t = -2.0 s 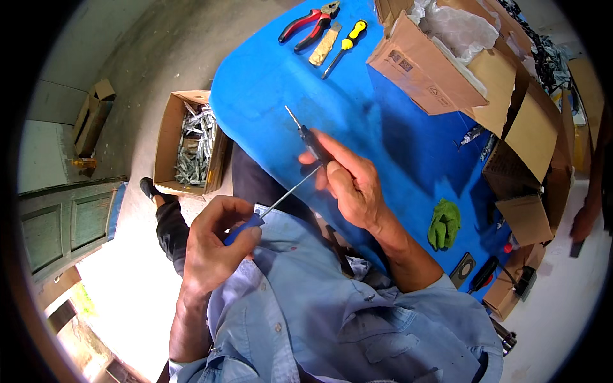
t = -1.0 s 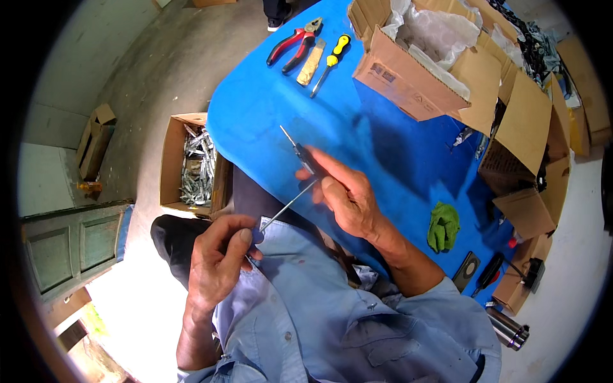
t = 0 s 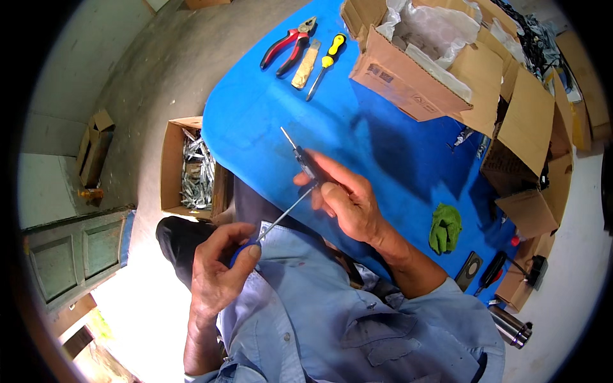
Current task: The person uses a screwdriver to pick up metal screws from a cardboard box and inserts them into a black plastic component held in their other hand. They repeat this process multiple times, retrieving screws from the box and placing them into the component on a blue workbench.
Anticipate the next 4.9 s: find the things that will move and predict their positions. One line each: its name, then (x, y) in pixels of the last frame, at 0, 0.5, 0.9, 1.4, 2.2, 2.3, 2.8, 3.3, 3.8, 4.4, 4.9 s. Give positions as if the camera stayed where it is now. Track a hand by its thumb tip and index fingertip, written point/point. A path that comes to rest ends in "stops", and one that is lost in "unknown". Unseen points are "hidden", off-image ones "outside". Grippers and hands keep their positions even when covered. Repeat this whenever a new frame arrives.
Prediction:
blue-handled screwdriver: (263, 235) (298, 185) (295, 163) (310, 144) (379, 24) (402, 11) (422, 11) outside (247, 111) (216, 175) (295, 195)
black plastic component with metal rod: (309, 166) (317, 160) (309, 159) (320, 141) (320, 137) (315, 137) (312, 140) (312, 139) (322, 143) (331, 156) (336, 159)
left hand: (254, 248)/(250, 232) (305, 197)/(299, 192) (310, 178)/(303, 177) (318, 162)/(311, 164) (398, 64)/(378, 76) (418, 50)/(399, 60) (420, 20)/(401, 17) (428, 7)/(410, 5) (249, 130)/(251, 124) (212, 196)/(219, 179) (277, 253)/(288, 188)
right hand: (325, 186)/(307, 152) (332, 172)/(312, 140) (325, 176)/(304, 145) (334, 163)/(317, 131) (330, 159)/(315, 124) (325, 159)/(310, 125) (317, 158)/(308, 127) (317, 161)/(308, 127) (334, 148)/(315, 129) (339, 148)/(320, 128) (349, 150)/(327, 129)

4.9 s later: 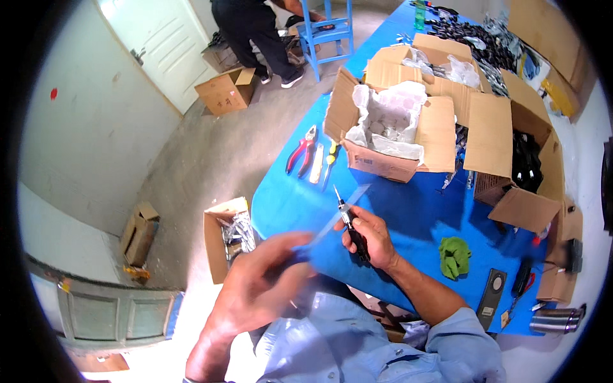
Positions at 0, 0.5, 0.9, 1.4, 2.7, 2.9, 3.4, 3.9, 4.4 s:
blue-handled screwdriver: (314, 240) (301, 248) (290, 254) (248, 263) (305, 265) stops
left hand: (307, 270)/(311, 238) (453, 360)/(500, 300) (282, 290)/(277, 250) (242, 292)/(237, 262) (294, 279)/(292, 265) stops
right hand: (358, 218)/(342, 207) (361, 218)/(343, 208) (361, 214)/(344, 206) (362, 204)/(346, 197) (359, 217)/(339, 214) (356, 218)/(338, 216) (353, 220)/(336, 218) (349, 225)/(335, 222) (348, 227)/(335, 221)

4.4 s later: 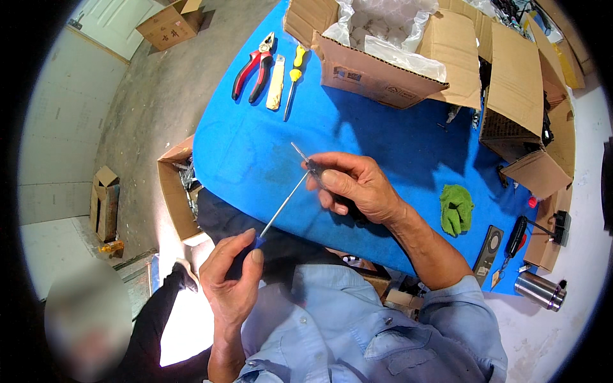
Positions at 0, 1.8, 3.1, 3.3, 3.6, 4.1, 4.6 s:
left hand: (257, 253)/(251, 233) (249, 235)/(245, 226) (257, 250)/(245, 234) (254, 253)/(246, 239) (254, 248)/(250, 235) (250, 239)/(249, 231) (253, 254)/(249, 235)
right hand: (324, 174)/(305, 163) (314, 193)/(307, 181) (316, 193)/(302, 173) unknown

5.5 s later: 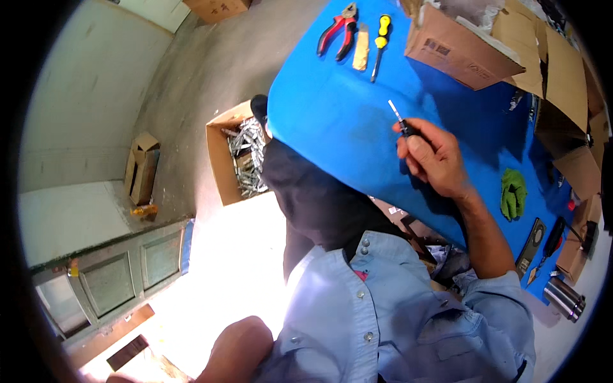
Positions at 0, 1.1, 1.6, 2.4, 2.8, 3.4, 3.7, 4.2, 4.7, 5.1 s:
blue-handled screwdriver: hidden (217, 211) (256, 194) (347, 206) (348, 203) (347, 202) (347, 201) (343, 202) stops
black plastic component with metal rod: (410, 132) (422, 128) (420, 134) (403, 145) (403, 145) (400, 146) (398, 148) (397, 148) stops
right hand: (408, 139)/(394, 130) (421, 134)/(407, 123) (420, 138)/(404, 128) (407, 152)/(388, 141) (406, 152)/(388, 142) (403, 154)/(386, 144) (399, 157)/(385, 141) (398, 159)/(389, 150) (397, 161)/(385, 145) (398, 165)/(385, 144)

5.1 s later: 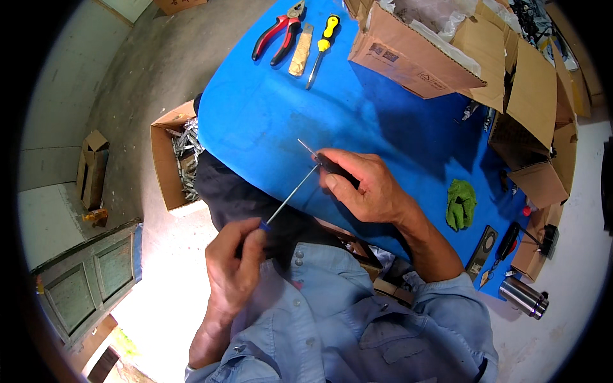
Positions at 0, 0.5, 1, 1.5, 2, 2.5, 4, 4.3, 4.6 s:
left hand: (258, 231)/(259, 226) (264, 232)/(255, 215) (254, 223)/(257, 213) (266, 237)/(256, 217) (254, 221)/(264, 213) (262, 232)/(256, 212) (267, 234)/(256, 211) (259, 224)/(256, 208) (262, 222)/(257, 205)

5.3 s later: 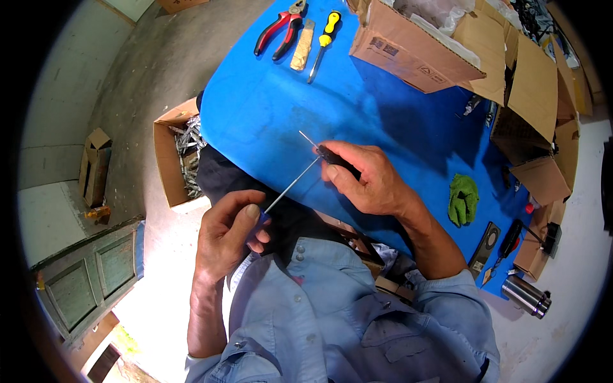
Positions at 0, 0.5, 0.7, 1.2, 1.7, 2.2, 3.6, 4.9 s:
blue-handled screwdriver: (269, 208) (268, 208) (270, 208) (269, 209) (272, 207) (269, 210) (126, 181) (289, 157)
left hand: (260, 213)/(260, 199) (265, 223)/(256, 200) (261, 216)/(263, 201) (268, 225)/(259, 199) (265, 216)/(264, 197) (264, 219)/(259, 199) (133, 255)/(124, 216) (308, 168)/(302, 160)
right hand: (332, 171)/(319, 149) (332, 171)/(318, 150) (332, 170)/(319, 149) (331, 169)/(321, 154) (331, 170)/(321, 155) (329, 171)/(320, 156) (324, 158)/(313, 147) (331, 166)/(317, 144)

